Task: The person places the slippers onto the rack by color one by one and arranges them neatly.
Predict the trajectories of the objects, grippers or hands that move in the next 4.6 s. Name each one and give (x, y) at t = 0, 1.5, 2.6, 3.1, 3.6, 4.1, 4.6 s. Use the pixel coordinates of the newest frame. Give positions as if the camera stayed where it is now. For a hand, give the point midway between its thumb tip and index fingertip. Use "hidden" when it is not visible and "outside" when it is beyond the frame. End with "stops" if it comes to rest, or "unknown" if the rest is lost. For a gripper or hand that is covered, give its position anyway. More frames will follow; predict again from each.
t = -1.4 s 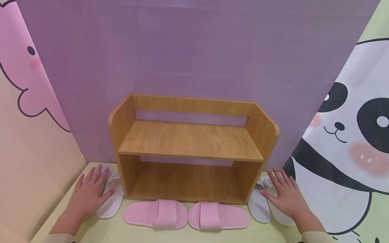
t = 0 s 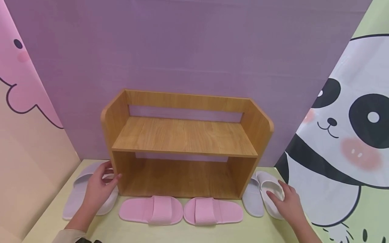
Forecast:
white slipper: (271, 194) (270, 191) (278, 180) (281, 167) (284, 157) (286, 148) (290, 139)
right hand: (277, 184) (274, 198) (281, 190) (283, 178) (284, 170) (285, 163) (289, 156)

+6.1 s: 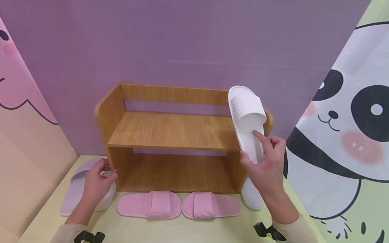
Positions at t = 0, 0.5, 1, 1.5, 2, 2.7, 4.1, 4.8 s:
white slipper: (249, 124) (237, 125) (234, 129) (233, 129) (233, 131) stops
right hand: (253, 142) (244, 142) (240, 143) (240, 142) (240, 141) (239, 141) (264, 153) (258, 160)

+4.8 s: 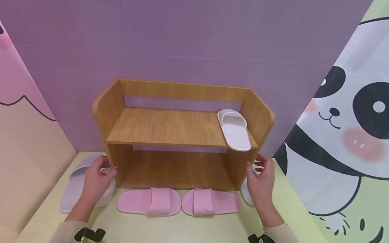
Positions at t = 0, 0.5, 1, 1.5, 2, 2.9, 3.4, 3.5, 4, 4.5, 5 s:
left hand: (125, 163) (125, 163) (125, 163) (126, 163) (124, 167) (117, 180) (117, 187) stops

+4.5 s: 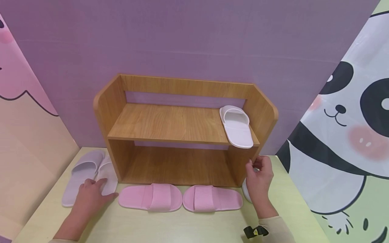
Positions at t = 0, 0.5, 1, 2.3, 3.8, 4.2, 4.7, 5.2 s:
white slipper: (107, 178) (107, 177) (105, 172) (96, 153) (80, 132) (73, 128) (73, 126) (99, 124)
left hand: (122, 183) (120, 183) (118, 180) (112, 166) (101, 152) (97, 150) (98, 149) (120, 148)

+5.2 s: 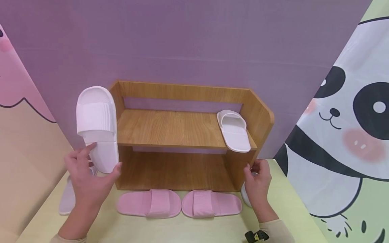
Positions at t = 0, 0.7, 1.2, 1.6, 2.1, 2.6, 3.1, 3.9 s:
white slipper: (98, 129) (135, 124) (154, 121) (168, 121) (188, 124) (197, 124) (201, 124) (204, 127)
left hand: (118, 154) (147, 147) (162, 143) (175, 140) (193, 141) (203, 138) (208, 138) (212, 139)

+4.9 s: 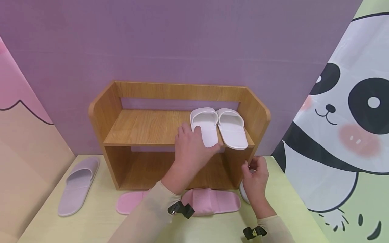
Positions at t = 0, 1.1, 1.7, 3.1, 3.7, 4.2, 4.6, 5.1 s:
left hand: (216, 139) (216, 140) (210, 144) (165, 181) (154, 196) (151, 201) (149, 202) (147, 204)

